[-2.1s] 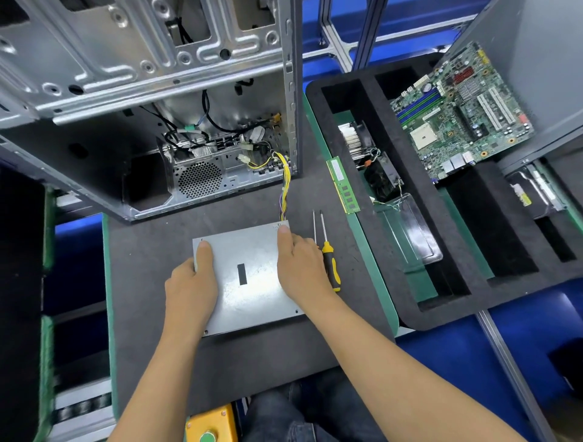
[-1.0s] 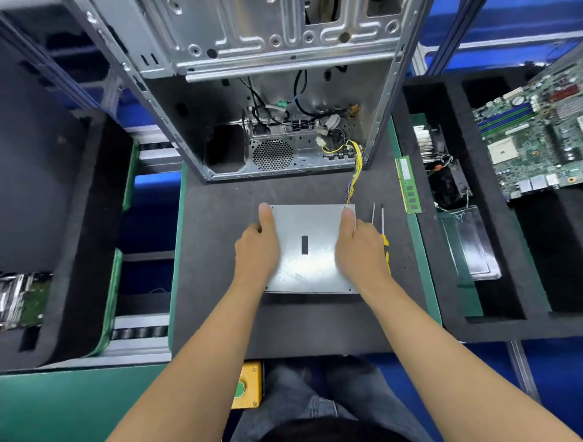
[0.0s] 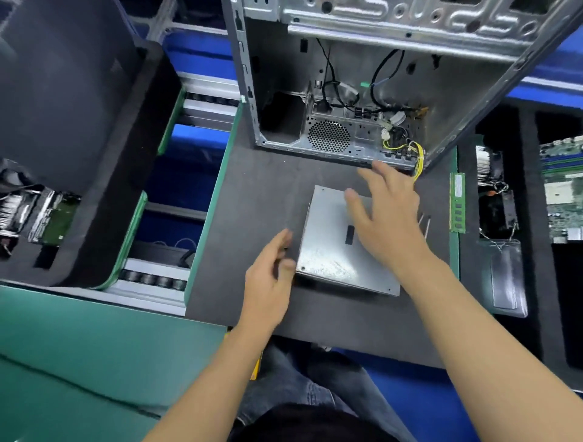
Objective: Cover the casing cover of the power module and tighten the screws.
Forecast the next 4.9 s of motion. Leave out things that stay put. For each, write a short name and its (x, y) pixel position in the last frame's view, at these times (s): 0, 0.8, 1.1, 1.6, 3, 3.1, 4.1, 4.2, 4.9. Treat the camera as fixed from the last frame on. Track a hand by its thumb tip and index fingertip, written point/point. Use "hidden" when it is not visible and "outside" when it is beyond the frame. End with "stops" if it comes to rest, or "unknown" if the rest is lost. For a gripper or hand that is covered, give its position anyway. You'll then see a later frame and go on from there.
silver power supply unit: (346, 251) (350, 262) (342, 262) (342, 262) (342, 262) (342, 262) (342, 262) (342, 262) (361, 244)
labeled metal power supply cover: (348, 237) (346, 242) (327, 237) (327, 237) (327, 237) (327, 237) (327, 237) (327, 237) (349, 236)
left hand: (292, 255)/(288, 231) (312, 278)/(297, 243) (306, 285)/(271, 249) (233, 263)/(248, 267) (303, 274)/(290, 256) (305, 273)/(292, 254) (317, 286)/(287, 212) (316, 292)/(289, 229) (324, 230)/(302, 210)
right hand: (351, 190)/(359, 170) (290, 204)/(322, 189) (291, 195)/(308, 165) (286, 213)/(313, 244) (291, 212)/(312, 240) (307, 199)/(317, 207) (313, 217)/(333, 184) (304, 249)/(329, 179) (386, 237)/(403, 227)

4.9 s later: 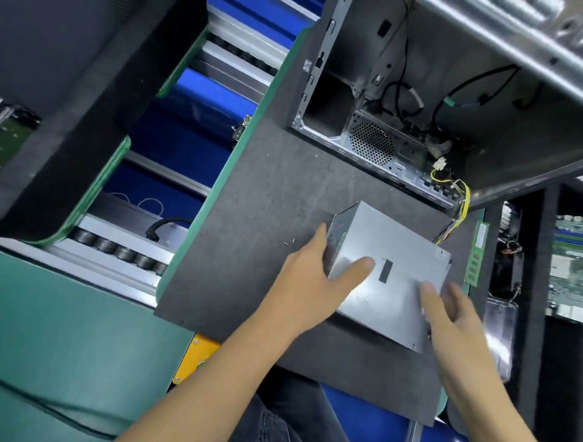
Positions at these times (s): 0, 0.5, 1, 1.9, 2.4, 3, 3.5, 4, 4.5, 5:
silver power supply unit: (384, 278) (381, 278) (384, 285) (377, 278) (372, 279) (378, 287) (387, 290) (404, 275) (397, 278) (388, 277)
labeled metal power supply cover: (387, 272) (388, 271) (390, 277) (389, 272) (384, 274) (387, 281) (394, 283) (407, 269) (404, 272) (396, 272)
left hand: (370, 261)/(331, 221) (358, 251)/(351, 236) (356, 256)/(350, 234) (324, 328)/(349, 195) (319, 318)/(358, 201) (350, 239)/(358, 213) (353, 239)/(382, 227) (378, 227)/(400, 226) (338, 360)/(356, 209) (338, 316)/(366, 200)
right hand: (423, 283)/(434, 272) (418, 283)/(405, 290) (425, 281)/(413, 292) (370, 342)/(401, 220) (369, 341)/(374, 243) (436, 272)/(438, 239) (436, 280)/(425, 255) (447, 267)/(434, 250) (370, 343)/(419, 217) (377, 332)/(387, 221)

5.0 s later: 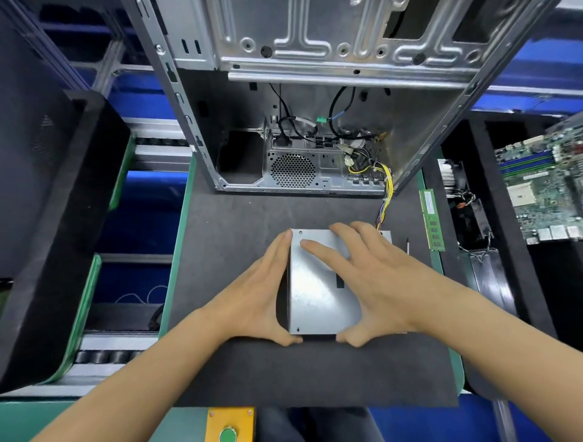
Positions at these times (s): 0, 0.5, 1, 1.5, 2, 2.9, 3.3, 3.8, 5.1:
silver power supply unit: (332, 287) (332, 288) (329, 286) (324, 289) (343, 283) (343, 267) (338, 267) (345, 269) (354, 277)
labeled metal power supply cover: (337, 280) (337, 280) (333, 280) (330, 279) (342, 277) (343, 261) (338, 261) (343, 264) (354, 266)
left hand: (310, 340)/(292, 226) (308, 336)/(295, 230) (310, 347)/(283, 220) (303, 337)/(283, 212) (319, 267)/(283, 233) (304, 249)/(318, 235) (361, 304)/(313, 226) (367, 321)/(387, 216) (366, 321)/(367, 181)
right hand: (341, 342)/(311, 239) (348, 338)/(320, 247) (323, 359)/(299, 231) (319, 338)/(286, 229) (392, 251)/(394, 236) (383, 246)/(368, 232) (378, 250)/(359, 239) (398, 264)/(389, 244) (355, 333)/(372, 204)

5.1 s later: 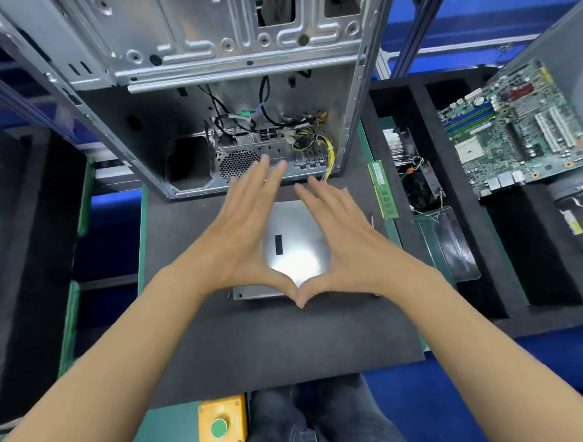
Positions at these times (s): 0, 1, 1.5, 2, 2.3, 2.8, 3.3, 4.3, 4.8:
silver power supply unit: (287, 257) (248, 283) (254, 272) (298, 239) (290, 238) (286, 237) (286, 238) (253, 243) (262, 247)
labeled metal power supply cover: (286, 247) (246, 251) (238, 227) (298, 234) (298, 227) (295, 226) (295, 226) (314, 219) (321, 217)
left hand: (304, 296)/(283, 165) (265, 311)/(199, 242) (250, 292)/(202, 202) (301, 288)/(250, 184) (302, 286)/(259, 181) (303, 285)/(243, 183) (311, 289)/(240, 190) (279, 292)/(194, 211) (285, 302)/(213, 204)
right hand: (294, 309)/(295, 185) (267, 297)/(213, 203) (265, 277)/(242, 173) (340, 285)/(296, 200) (297, 202)/(294, 174) (288, 214)/(284, 177) (290, 209)/(298, 173) (296, 171)/(314, 214) (306, 166)/(335, 206)

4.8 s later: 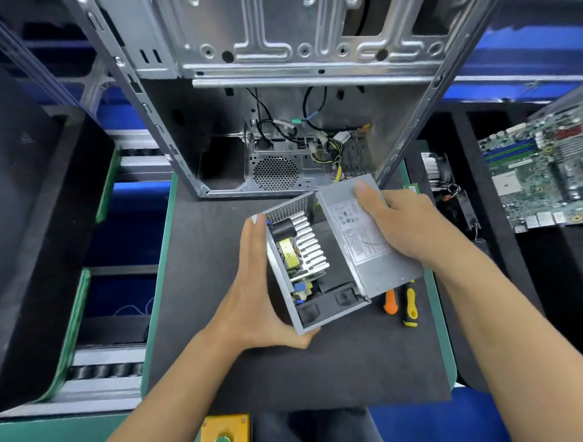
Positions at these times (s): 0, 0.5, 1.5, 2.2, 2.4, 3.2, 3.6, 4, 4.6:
silver power supply unit: (305, 262) (303, 255) (303, 254) (310, 260) (312, 259) (328, 257) (325, 259) (315, 254) (312, 249)
labeled metal power supply cover: (366, 237) (361, 236) (356, 239) (345, 243) (344, 243) (339, 250) (336, 251) (275, 212) (318, 201)
left hand: (322, 324)/(260, 211) (321, 313)/(267, 205) (315, 312)/(269, 199) (336, 312)/(293, 193) (338, 310)/(300, 194) (342, 310)/(295, 194) (344, 317)/(288, 202) (311, 260)/(254, 201) (251, 238)/(271, 218)
right hand: (359, 183)/(380, 228) (368, 183)/(356, 209) (362, 181)/(362, 211) (335, 200)/(325, 189) (336, 216)/(336, 180) (329, 217)/(325, 191) (328, 216)/(323, 191) (359, 221)/(339, 234) (359, 225)/(325, 244)

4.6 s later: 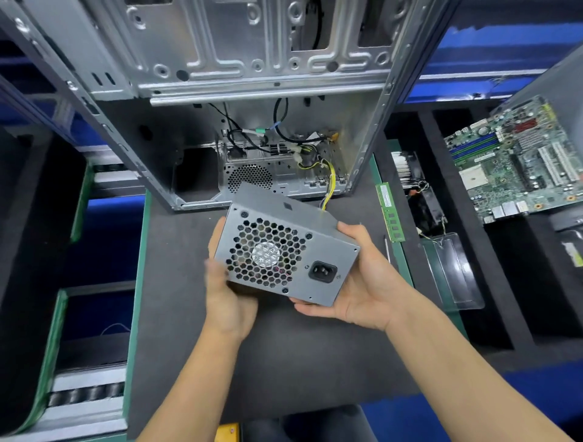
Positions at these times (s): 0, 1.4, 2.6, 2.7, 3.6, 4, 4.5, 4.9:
labeled metal power supply cover: (288, 207) (290, 247) stops
small silver screw: hidden hidden (213, 305) (209, 303) (247, 283) (246, 288) stops
left hand: (220, 249)/(246, 226) (256, 231)/(253, 246) (208, 308)/(211, 307) (206, 305)/(208, 305) (237, 286)/(241, 287) (234, 287)/(237, 285) (236, 293)/(240, 294) (245, 290)/(241, 295)
right hand: (329, 229)/(298, 249) (330, 232)/(335, 258) (233, 320)/(235, 323) (233, 321)/(235, 326) (342, 289)/(335, 289) (345, 290)/(342, 285) (341, 293)/(337, 288) (339, 289)/(334, 299)

